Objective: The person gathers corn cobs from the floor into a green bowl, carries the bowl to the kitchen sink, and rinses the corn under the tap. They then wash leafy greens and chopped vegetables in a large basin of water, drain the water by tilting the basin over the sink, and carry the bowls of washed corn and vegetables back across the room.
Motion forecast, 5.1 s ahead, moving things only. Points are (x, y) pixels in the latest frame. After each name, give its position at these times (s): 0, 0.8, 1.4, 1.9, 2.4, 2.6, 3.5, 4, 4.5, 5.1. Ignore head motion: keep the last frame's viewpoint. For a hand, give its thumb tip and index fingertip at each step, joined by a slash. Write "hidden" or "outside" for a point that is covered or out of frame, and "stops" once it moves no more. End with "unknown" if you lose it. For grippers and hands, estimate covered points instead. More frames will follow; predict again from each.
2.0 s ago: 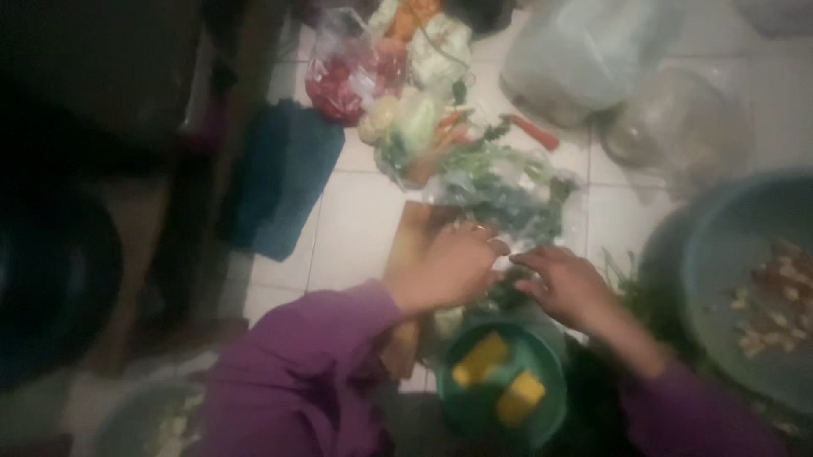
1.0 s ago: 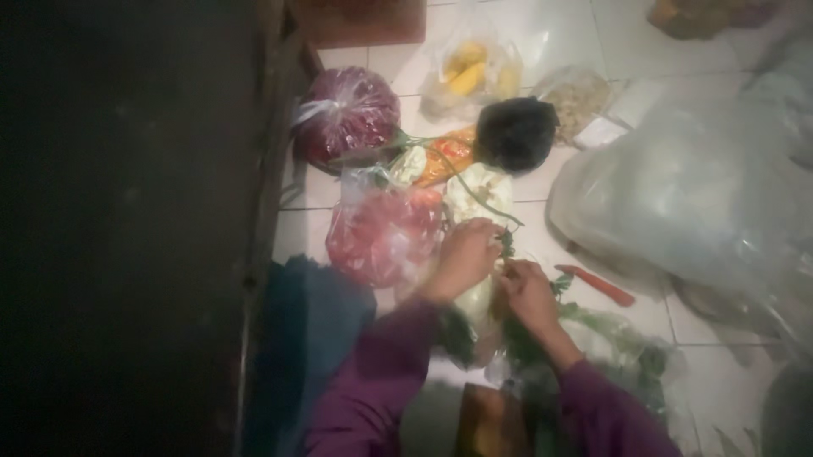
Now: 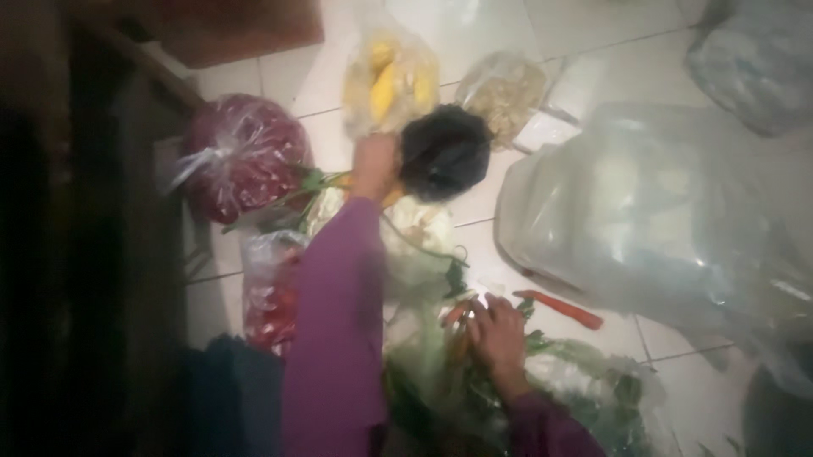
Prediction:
clear plastic bag of corn: (391, 84) (502, 378) (505, 383) (503, 389) (501, 376) (509, 376) (531, 427) (531, 427) (531, 427) hidden
long pointed corn cob: hidden (473, 396) (477, 400) (475, 410) (470, 407) (474, 393) outside outside outside outside
left hand: (401, 140)/(402, 138) outside/(464, 446) (470, 420)/(460, 405) (480, 432)/(444, 411) (476, 430)/(449, 406) (468, 406)/(439, 381) outside outside outside outside
right hand: (470, 320)/(475, 297) (546, 434)/(533, 409) outside outside outside outside outside outside outside outside

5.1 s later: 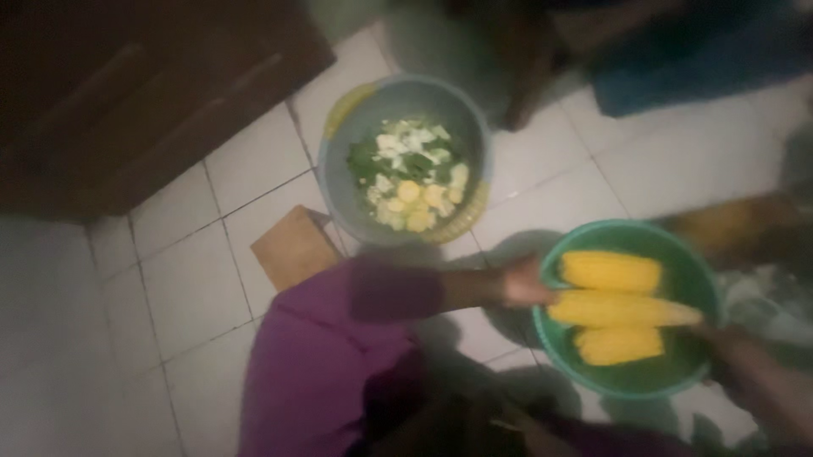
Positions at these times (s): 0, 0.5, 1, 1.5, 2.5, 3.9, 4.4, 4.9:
small green bowl: (628, 308) (421, 179) (393, 176) (478, 244) outside outside outside outside
gray basin with yellow handles: (406, 160) (406, 160) (400, 153) (476, 187) outside outside outside outside
long pointed corn cob: (622, 310) (418, 184) (393, 180) (470, 242) outside outside outside outside
short corn cob piece: (611, 272) (406, 157) (380, 158) (436, 209) outside outside outside outside
short corn cob piece: (619, 344) (430, 204) (406, 197) (502, 269) outside outside outside outside
chopped vegetables and greens: (409, 175) (409, 175) (409, 175) (452, 157) outside outside outside hidden
left hand: (551, 300)/(569, 275) (379, 196)/(359, 162) (356, 153)/(319, 131) (357, 237)/(349, 221) outside outside outside outside
right hand: (693, 325)/(678, 338) (476, 174)/(480, 157) (457, 126)/(479, 113) (606, 140)/(626, 117) outside outside outside outside

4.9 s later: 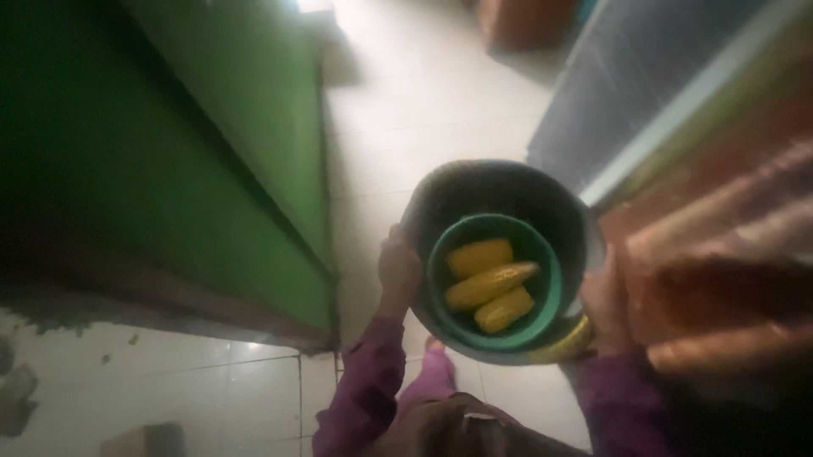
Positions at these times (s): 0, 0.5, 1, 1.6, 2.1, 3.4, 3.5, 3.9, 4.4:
small green bowl: (493, 282) (461, 173) (453, 85) outside outside outside outside outside outside
gray basin with yellow handles: (502, 260) (469, 147) (457, 50) outside outside outside outside outside outside
long pointed corn cob: (490, 284) (462, 163) (453, 58) outside outside outside outside outside outside
short corn cob piece: (480, 258) (447, 158) (438, 74) outside outside outside outside outside outside
short corn cob piece: (504, 310) (476, 202) (469, 112) (438, 17) outside outside outside outside outside
left hand: (406, 244)/(402, 235) (384, 161)/(374, 146) (386, 82)/(372, 71) outside outside outside outside outside outside
right hand: (588, 272)/(612, 242) (542, 157)/(553, 129) (520, 63)/(519, 39) outside outside outside outside outside outside

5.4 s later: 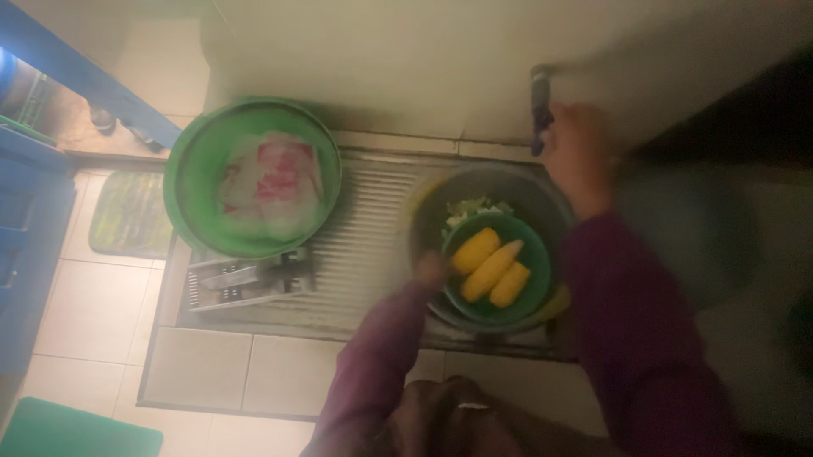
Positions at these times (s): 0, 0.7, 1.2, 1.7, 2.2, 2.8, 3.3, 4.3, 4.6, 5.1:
small green bowl: (495, 268) (484, 212) stops
long pointed corn cob: (492, 270) (477, 209) (486, 222) (486, 222) (486, 222) (486, 222) (486, 222) (524, 211) (509, 211) (480, 211)
short corn cob piece: (475, 250) (460, 211) (459, 214) (459, 214) (459, 214) (459, 214) (459, 214) (459, 214) (453, 221) (483, 215)
short corn cob piece: (509, 284) (511, 223) (507, 228) (505, 230) (504, 232) (522, 209) (492, 223) hidden hidden hidden
left hand: (459, 266)/(458, 259) (464, 267)/(471, 247) (494, 195)/(498, 188) (507, 178)/(511, 190) (491, 251)/(488, 242) (528, 176)/(527, 163) (482, 246)/(478, 204) (524, 205)/(524, 198) (478, 248)/(472, 232) (463, 215)/(484, 217)
right hand: (545, 138)/(552, 103) (568, 156)/(567, 144) (512, 167)/(510, 163) (500, 222)/(505, 215) (487, 233)/(498, 214) (545, 190)/(533, 181) (509, 194)/(497, 196) (529, 225)/(520, 212) (508, 228)/(507, 216) (484, 228)/(500, 210)

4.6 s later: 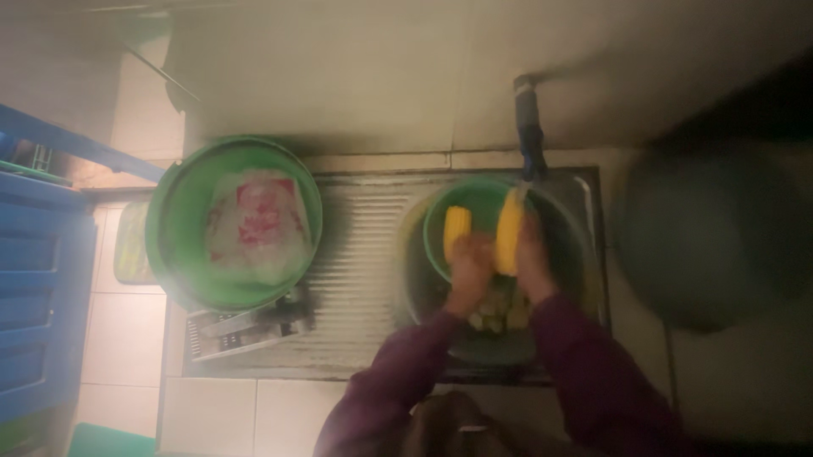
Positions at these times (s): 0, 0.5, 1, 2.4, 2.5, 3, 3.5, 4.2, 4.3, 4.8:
small green bowl: (480, 234) (480, 234) (480, 234) (477, 227) (478, 228) (447, 280) (364, 333) (369, 313) (368, 308) (377, 301)
long pointed corn cob: (509, 232) (472, 242) (472, 242) (464, 227) (464, 226) (429, 295) (346, 348) (367, 334) (374, 337) (364, 336)
short corn cob piece: (456, 231) (489, 220) (494, 209) (491, 216) (492, 217) (457, 268) (368, 318) (374, 300) stops
short corn cob piece: hidden hidden hidden (493, 251) (492, 251) (474, 299) (383, 351) hidden hidden hidden
left hand: (492, 247)/(483, 230) (472, 213)/(496, 212) (479, 205)/(492, 202) (442, 259)/(451, 244) (447, 254)/(454, 242) (411, 297)/(407, 279) (336, 345)/(327, 329) (377, 316)/(335, 287) (388, 314)/(337, 286) (422, 324)/(362, 278)
right hand: (523, 222)/(521, 207) (497, 225)/(512, 203) (492, 207)/(494, 197) (517, 214)/(523, 205) (519, 224)/(518, 212) (497, 256)/(498, 234) (383, 313)/(391, 291) (383, 288)/(386, 272) (385, 285)/(382, 271) (390, 293)/(381, 265)

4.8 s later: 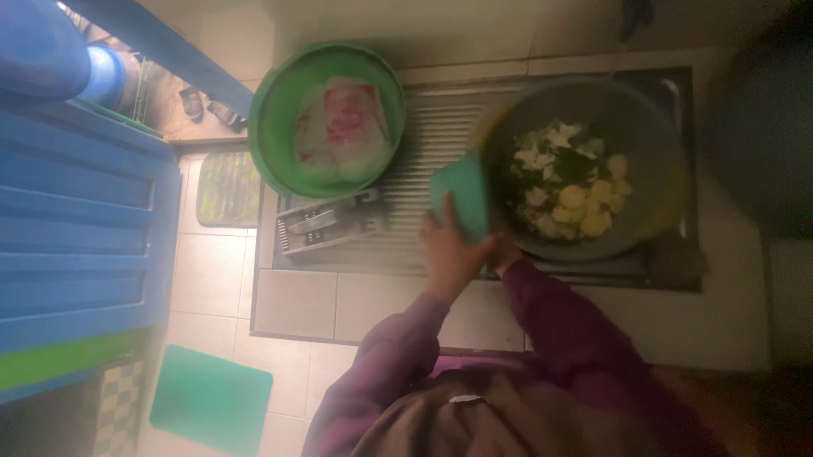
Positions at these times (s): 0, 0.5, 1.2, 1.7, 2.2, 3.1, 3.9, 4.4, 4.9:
small green bowl: (461, 203) (445, 232) (373, 285) (352, 286) stops
long pointed corn cob: (445, 244) (435, 243) (372, 299) (355, 299) stops
short corn cob piece: (451, 211) (448, 211) (379, 267) (359, 267) stops
short corn cob piece: hidden hidden (403, 290) (385, 289) stops
left hand: (498, 238)/(441, 192) (429, 255)/(394, 222) (338, 285)/(306, 272) (480, 228)/(478, 203) (533, 258)/(524, 249) (553, 176)/(555, 169) (593, 109)/(598, 91) (563, 212)/(565, 189) (570, 166)/(573, 134)
right hand: (465, 212)/(456, 187) (451, 219)/(450, 195) (516, 189)/(508, 185) (543, 231)/(546, 205) (598, 253)/(595, 247) (578, 43)/(577, 40) (597, 74)/(589, 78) (585, 189)/(579, 183) (584, 161)/(576, 144)

